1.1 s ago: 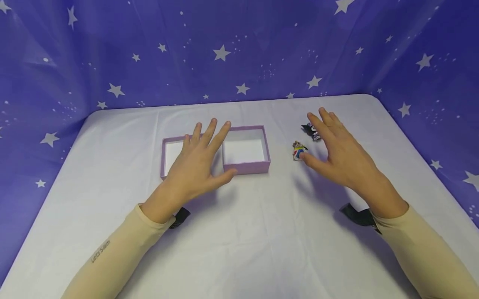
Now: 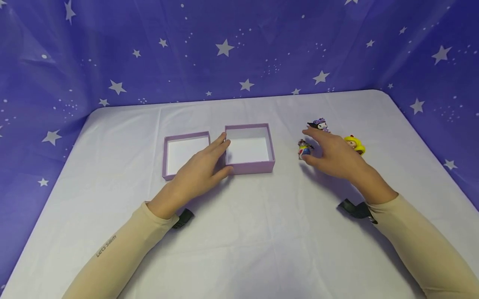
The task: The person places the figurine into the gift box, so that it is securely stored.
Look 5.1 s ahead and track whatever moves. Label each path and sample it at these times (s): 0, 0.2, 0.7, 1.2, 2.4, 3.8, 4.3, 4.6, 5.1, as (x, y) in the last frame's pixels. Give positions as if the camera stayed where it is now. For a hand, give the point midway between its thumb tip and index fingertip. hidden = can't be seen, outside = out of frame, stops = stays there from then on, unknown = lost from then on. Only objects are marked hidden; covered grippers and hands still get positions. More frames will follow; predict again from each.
small multicolored figurine: (305, 149) (305, 149) (305, 149) (303, 151) (278, 148) (236, 154) stops
right hand: (302, 144) (303, 147) (304, 150) (302, 151) (276, 149) (234, 156) (233, 159) (233, 158) (259, 134)

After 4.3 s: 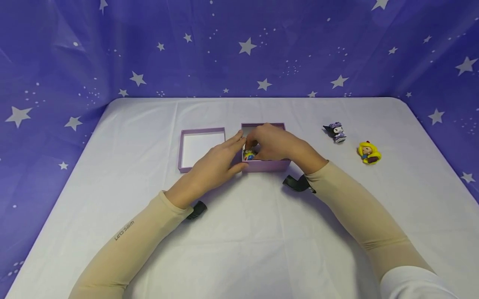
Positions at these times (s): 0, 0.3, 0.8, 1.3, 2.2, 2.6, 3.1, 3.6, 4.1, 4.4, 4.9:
black and purple Kuromi figurine: (336, 132) (336, 132) (336, 132) (336, 132) (337, 132) (336, 133) (330, 131) (315, 129) (294, 129) (282, 133) (271, 137)
right hand: (250, 157) (250, 155) (279, 134) (322, 122) (338, 131) (337, 134) (330, 133) (316, 131) (296, 130) (284, 134) (271, 139)

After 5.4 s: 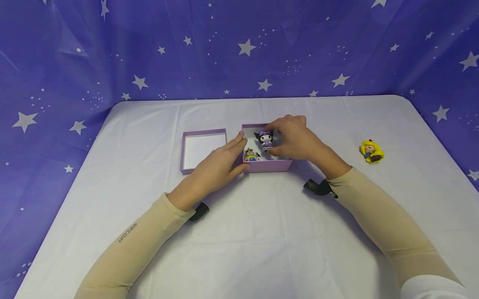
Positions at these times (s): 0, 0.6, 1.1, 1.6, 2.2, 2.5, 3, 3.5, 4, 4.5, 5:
yellow hooded figurine: (371, 151) (371, 151) (371, 151) (371, 151) (371, 151) (371, 151) (374, 152) (363, 150) (336, 145) (311, 143) (288, 147)
right hand: (265, 142) (262, 146) (266, 140) (314, 117) (359, 132) (368, 147) (369, 152) (358, 150) (332, 144) (309, 143) (288, 145)

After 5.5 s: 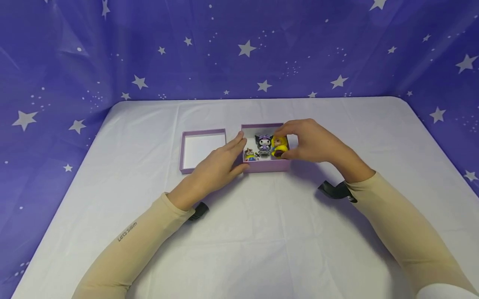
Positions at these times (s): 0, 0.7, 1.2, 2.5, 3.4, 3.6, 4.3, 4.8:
purple gift box lid: (204, 150) (204, 150) (204, 150) (205, 150) (203, 131) (212, 122) (253, 110) (266, 127)
right hand: (277, 147) (277, 154) (272, 152) (214, 152) (224, 132) (236, 123) (282, 113) (293, 133)

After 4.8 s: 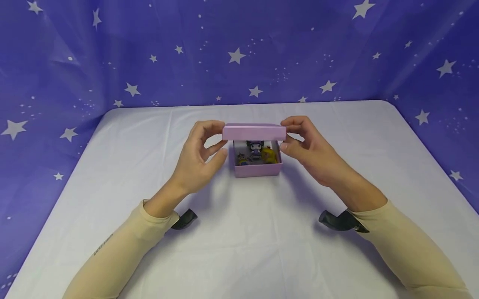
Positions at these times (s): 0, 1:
purple gift box lid: (254, 131) (257, 145)
left hand: (225, 139) (234, 165)
right hand: (281, 136) (280, 162)

